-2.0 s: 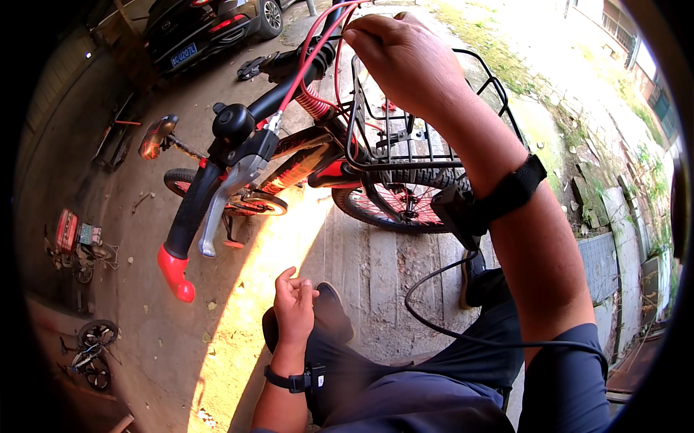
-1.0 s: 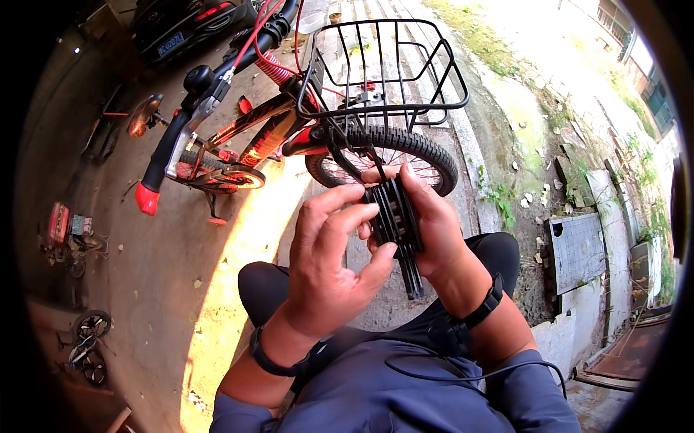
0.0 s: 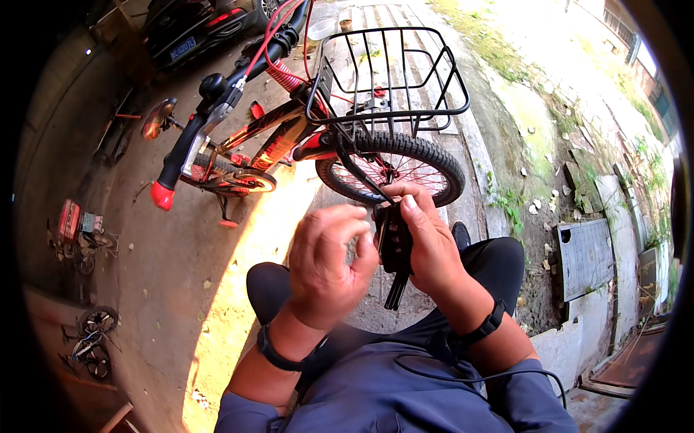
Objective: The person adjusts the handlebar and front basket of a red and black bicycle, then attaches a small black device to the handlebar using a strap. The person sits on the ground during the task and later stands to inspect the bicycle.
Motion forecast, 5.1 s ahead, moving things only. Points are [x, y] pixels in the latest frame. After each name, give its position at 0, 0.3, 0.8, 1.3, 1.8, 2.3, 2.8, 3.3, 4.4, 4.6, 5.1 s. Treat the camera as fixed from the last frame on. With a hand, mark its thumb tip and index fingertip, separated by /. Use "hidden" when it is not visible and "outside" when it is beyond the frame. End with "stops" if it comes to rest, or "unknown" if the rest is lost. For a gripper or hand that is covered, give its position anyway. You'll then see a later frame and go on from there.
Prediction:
black folding hex key multi-tool: [395, 240] [395, 241] [392, 251] [383, 253] [384, 264] [385, 258] [399, 116] [335, 42] [327, 29] [327, 21] [352, 22]
left hand: [365, 241]/[361, 227] [376, 249]/[377, 236] [350, 224]/[360, 219] [349, 200]/[355, 196] [360, 193]/[367, 194] [364, 190]/[366, 193] [306, 202]/[303, 190] [262, 255]/[253, 246] [267, 254]/[259, 243] [301, 203]/[296, 187] [322, 47]/[334, 42]
right hand: [403, 195]/[386, 186] [409, 200]/[387, 193] [406, 215]/[384, 204] [400, 219]/[375, 206] [393, 228]/[371, 229] [374, 262]/[370, 213] [387, 135]/[378, 101] [335, 48]/[327, 25] [329, 35]/[326, 25] [318, 30]/[321, 23] [323, 4]/[330, 20]

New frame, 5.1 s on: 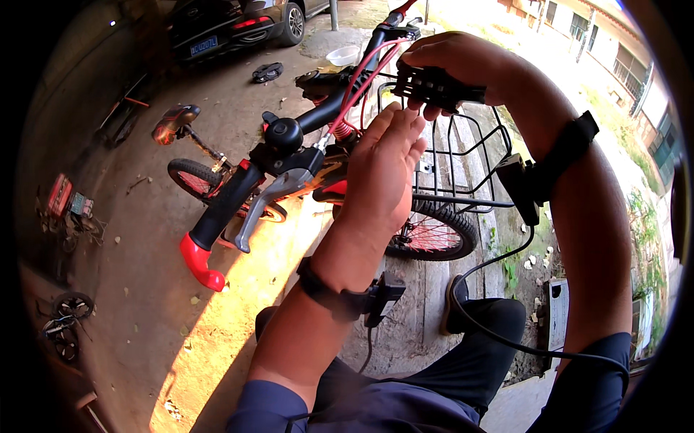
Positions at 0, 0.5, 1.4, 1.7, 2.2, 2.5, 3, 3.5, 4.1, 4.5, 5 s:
left hand: [401, 111]/[408, 104] [400, 84]/[402, 65] [412, 61]/[418, 77] [402, 72]/[413, 81] [409, 73]/[415, 72] [410, 69]/[417, 71] [408, 59]/[425, 70] [403, 74]/[417, 81] [416, 62]/[422, 71] [408, 54]/[413, 69] [419, 71]/[423, 71]
right hand: [406, 57]/[404, 75] [418, 49]/[409, 71] [454, 116]/[443, 70] [441, 106]/[445, 85] [454, 116]/[462, 61] [463, 118]/[461, 86] [453, 92]/[464, 75] [426, 84]/[437, 84] [435, 108]/[441, 73] [452, 113]/[449, 80] [446, 79]/[449, 71]

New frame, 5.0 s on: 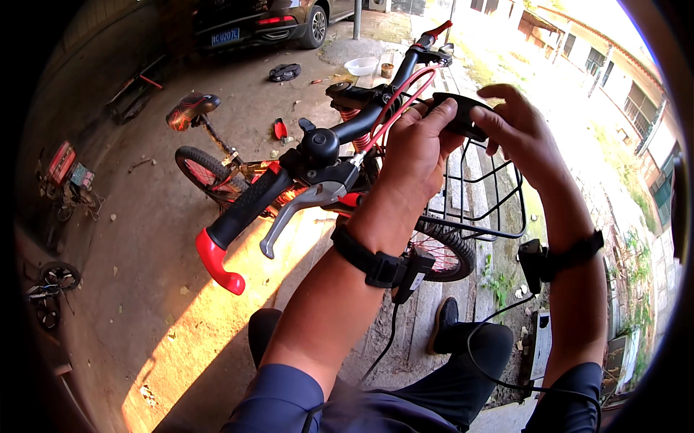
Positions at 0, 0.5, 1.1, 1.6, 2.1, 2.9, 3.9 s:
left hand: [450, 99]/[453, 100] [445, 102]/[446, 114] [452, 97]/[453, 113] [433, 93]/[443, 111] [444, 93]/[450, 116] [442, 93]/[444, 123] [443, 100]/[450, 119]
right hand: [475, 111]/[477, 103] [481, 105]/[481, 107] [469, 145]/[468, 111] [483, 97]/[468, 103] [481, 100]/[469, 113] [472, 132]/[478, 113] [477, 101]/[473, 107]

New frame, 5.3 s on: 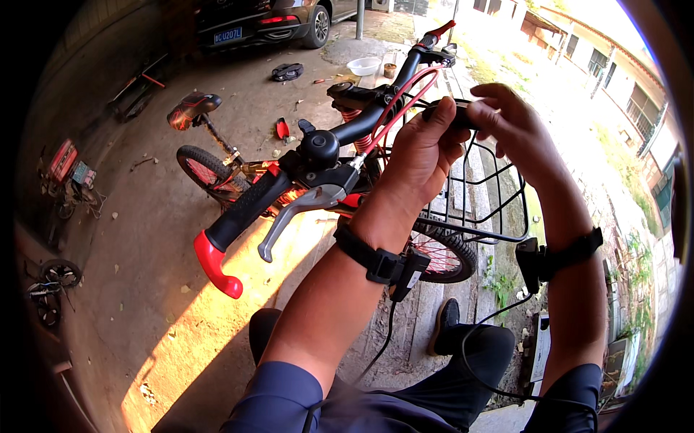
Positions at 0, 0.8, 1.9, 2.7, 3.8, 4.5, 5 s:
left hand: [441, 96]/[455, 107] [456, 98]/[464, 123] [451, 93]/[457, 112] [455, 94]/[459, 114] [437, 88]/[459, 106] [446, 86]/[455, 104] [457, 86]/[452, 103]
right hand: [472, 110]/[471, 104] [474, 135]/[474, 99] [473, 137]/[473, 93] [476, 131]/[482, 93] [474, 136]/[486, 96] [481, 133]/[487, 93] [471, 142]/[474, 101]

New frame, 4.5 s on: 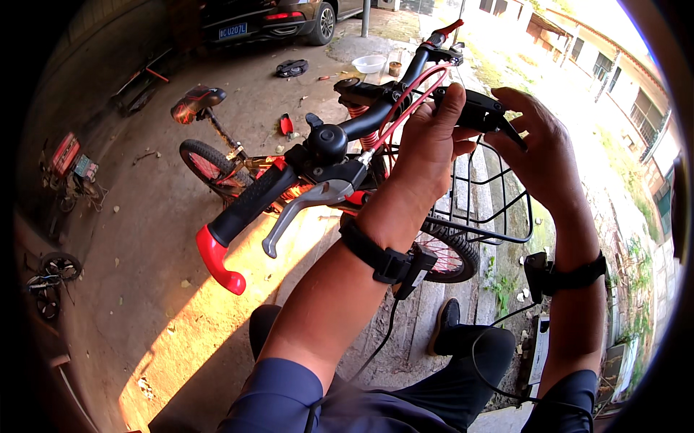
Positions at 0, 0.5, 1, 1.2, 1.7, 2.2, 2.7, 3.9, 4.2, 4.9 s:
black folding hex key multi-tool: [474, 110] [470, 114] [460, 110] [460, 112] [455, 107] [449, 105] [450, 108] [451, 100] stops
left hand: [456, 84]/[464, 103] [467, 85]/[461, 102] [441, 102]/[445, 120] [417, 161]/[422, 161] [320, 318]/[301, 296] [228, 308]/[213, 286] [223, 258]/[250, 223] [215, 254]/[241, 234] stops
right hand: [489, 133]/[496, 93] [479, 141]/[483, 101] [479, 127]/[481, 104] [471, 129]/[476, 102] [456, 118]/[455, 87] [426, 118]/[457, 90] [420, 114]/[454, 121] [432, 116]/[450, 83] [438, 115]/[453, 79] [442, 114]/[454, 77]

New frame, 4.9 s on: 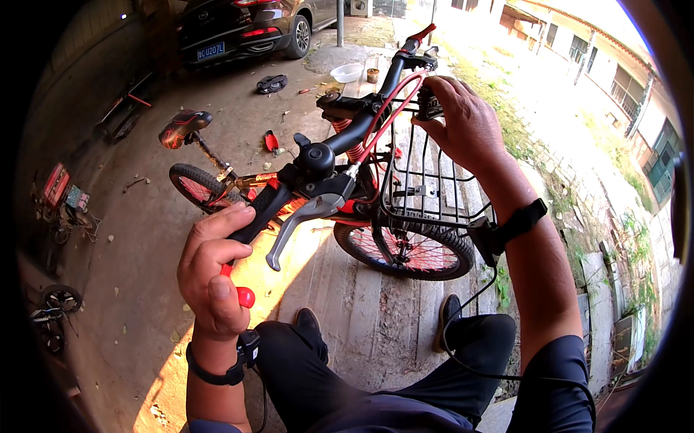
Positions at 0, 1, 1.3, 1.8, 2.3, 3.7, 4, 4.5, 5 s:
black folding hex key multi-tool: [429, 102] [427, 105] [428, 106] [429, 110] [425, 119] [427, 109] stops
left hand: [223, 275]/[242, 250] [230, 269]/[245, 253] [235, 271]/[246, 254] [239, 274]/[248, 256] [244, 274]/[250, 255] [241, 274]/[245, 253] [237, 276]/[246, 254] [244, 274]/[247, 254] [250, 276]/[251, 254]
right hand: [421, 118]/[428, 82] [410, 122]/[426, 95] [410, 122]/[426, 94] [407, 127]/[436, 109] [405, 115]/[427, 131] [409, 123]/[429, 106] [415, 123]/[431, 94] [415, 122]/[429, 88] [410, 126]/[433, 107]

